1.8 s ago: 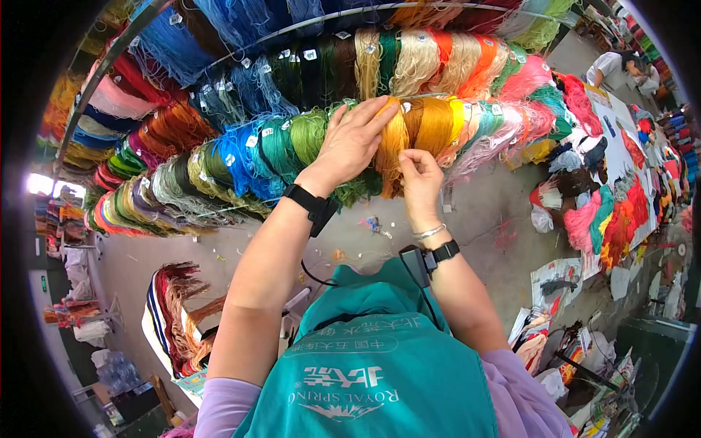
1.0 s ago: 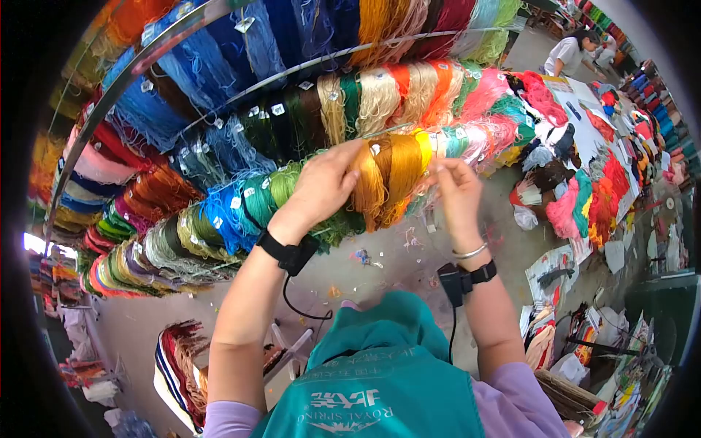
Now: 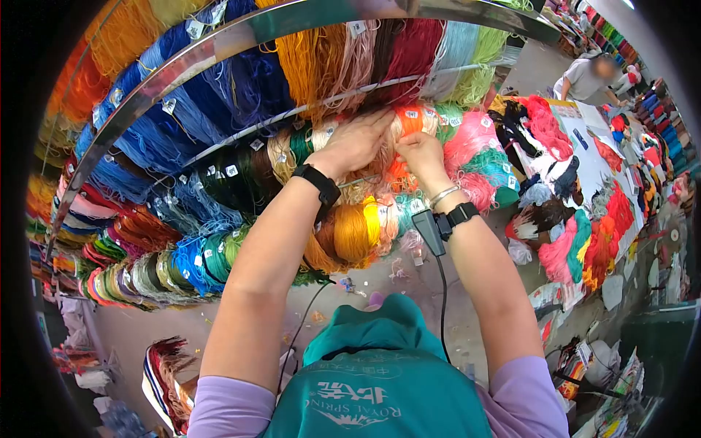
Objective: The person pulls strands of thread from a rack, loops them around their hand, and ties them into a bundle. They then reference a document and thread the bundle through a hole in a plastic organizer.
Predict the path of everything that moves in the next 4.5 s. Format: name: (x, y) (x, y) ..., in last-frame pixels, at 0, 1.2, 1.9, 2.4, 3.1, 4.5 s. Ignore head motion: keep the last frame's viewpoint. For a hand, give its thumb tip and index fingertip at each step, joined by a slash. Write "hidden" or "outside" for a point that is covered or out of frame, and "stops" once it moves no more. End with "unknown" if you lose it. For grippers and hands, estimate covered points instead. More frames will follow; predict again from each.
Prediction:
bunch of pale peach thread strands: hidden (396, 142) (395, 141) (397, 142) (397, 140) (528, 358)
right hand: (397, 145)/(397, 148) (405, 146)/(406, 143) (403, 147)/(405, 147) (406, 143)/(403, 143) (403, 142)/(400, 144) (524, 374)/(522, 377)

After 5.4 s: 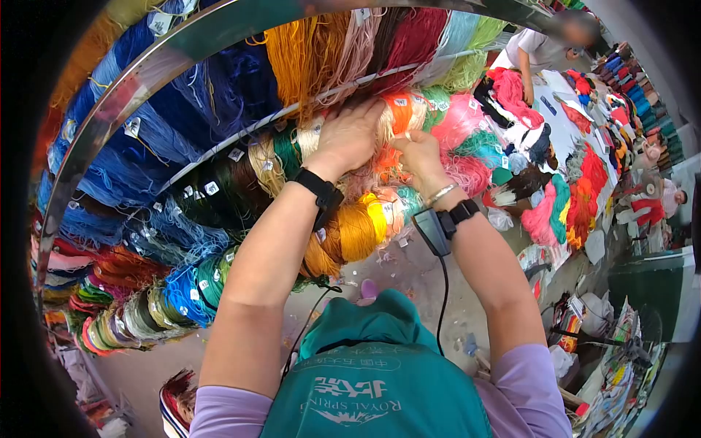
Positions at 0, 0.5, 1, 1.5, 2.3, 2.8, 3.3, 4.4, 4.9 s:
bunch of pale peach thread strands: (401, 136) (409, 137) (410, 137) (406, 136) (404, 136) (507, 311) (516, 310) (405, 132) (403, 139)
right hand: (390, 142)/(393, 142) (400, 139)/(399, 138) (403, 139)/(401, 138) (395, 139)/(397, 138) (398, 140)/(403, 148) (547, 348)/(546, 351) (559, 380)/(557, 380) (388, 139)/(392, 141) (400, 146)/(401, 146)

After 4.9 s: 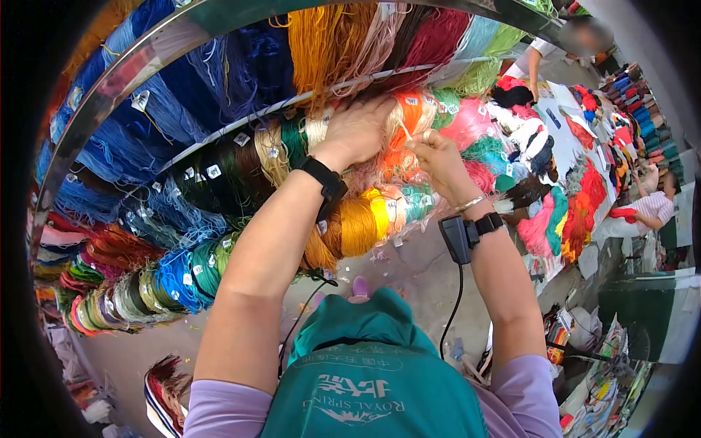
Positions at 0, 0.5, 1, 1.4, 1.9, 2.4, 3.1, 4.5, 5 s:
bunch of pale peach thread strands: (412, 138) (414, 139) (414, 138) (415, 136) (486, 245) (485, 377) (491, 381) (412, 133) (417, 130)
right hand: (408, 145)/(409, 145) (413, 141)/(411, 139) (411, 140)/(412, 140) (409, 140)/(405, 143) (517, 282)/(512, 282) (535, 373)/(533, 378) (516, 359)/(515, 367) (408, 132)/(414, 132) (404, 133)/(414, 134)

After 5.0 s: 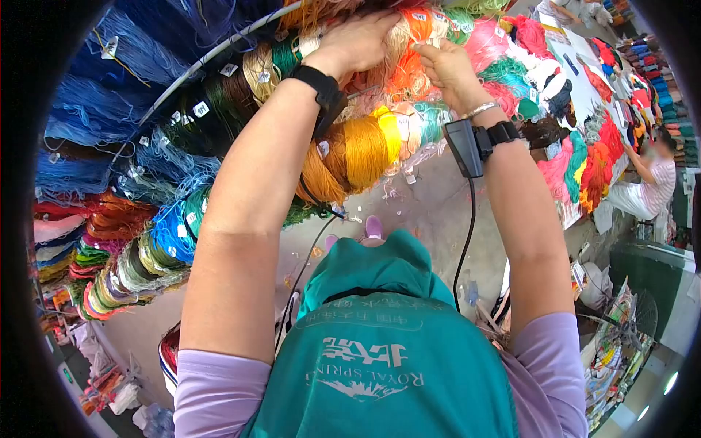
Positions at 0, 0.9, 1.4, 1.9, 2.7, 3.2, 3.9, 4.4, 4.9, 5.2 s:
bunch of pale peach thread strands: (427, 44) (451, 44) (434, 42) (434, 39) (439, 46) (518, 163) (510, 137) (457, 73) (435, 45) (438, 45)
right hand: (413, 46)/(425, 48) (417, 48)/(421, 40) (422, 47)/(428, 46) (430, 40)/(435, 40) (422, 47)/(430, 51) (552, 202)/(549, 188) (519, 135)/(512, 134) (405, 48)/(409, 51) (417, 48)/(422, 44) (419, 48)/(424, 45)

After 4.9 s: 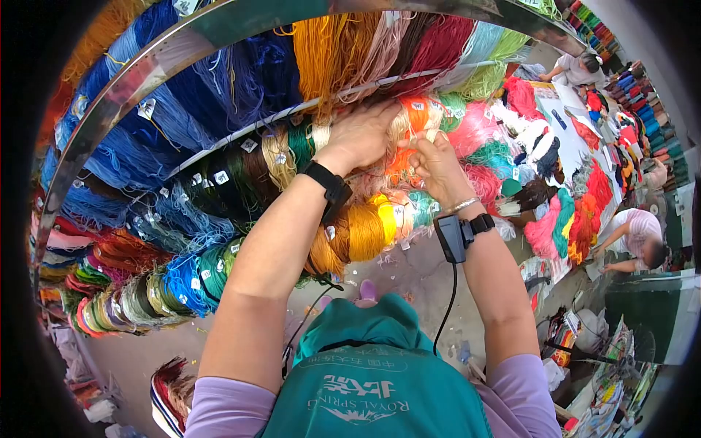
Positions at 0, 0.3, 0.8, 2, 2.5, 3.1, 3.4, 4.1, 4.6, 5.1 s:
bunch of pale peach thread strands: (429, 137) (432, 137) (436, 136) (513, 322) (445, 144) (435, 135) (433, 139) (430, 135) (434, 137) (439, 148)
right hand: (414, 140)/(419, 136) (416, 140)/(420, 136) (410, 137)/(416, 133) (565, 369)/(565, 365) (425, 148)/(425, 147) (409, 139)/(410, 138) (412, 142)/(415, 140) (403, 137)/(407, 133) (416, 136)/(426, 135) (424, 156)/(424, 158)

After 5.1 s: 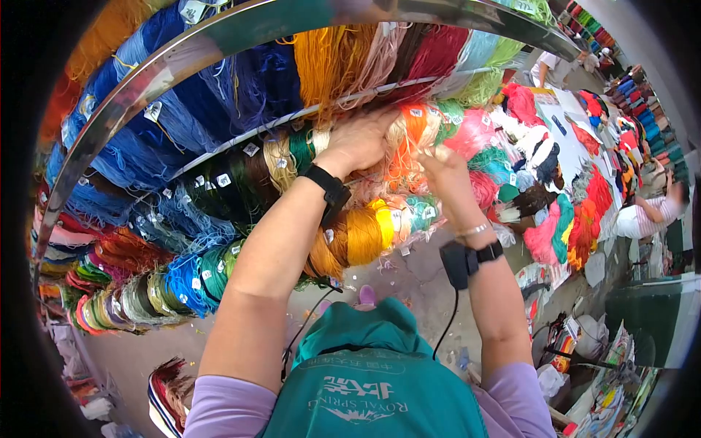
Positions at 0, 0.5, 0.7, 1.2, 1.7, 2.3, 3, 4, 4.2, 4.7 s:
bunch of pale peach thread strands: (436, 153) (503, 326) (516, 363) (428, 146) (425, 148) (436, 146) (505, 306) (433, 147) (439, 150) (428, 146)
right hand: (421, 162)/(421, 163) (542, 385)/(541, 383) (536, 367)/(534, 368) (404, 162)/(416, 157) (408, 160)/(418, 162) (417, 152)/(420, 156) (550, 354)/(547, 359) (397, 140)/(400, 139) (402, 145)/(406, 141) (406, 148)/(407, 148)

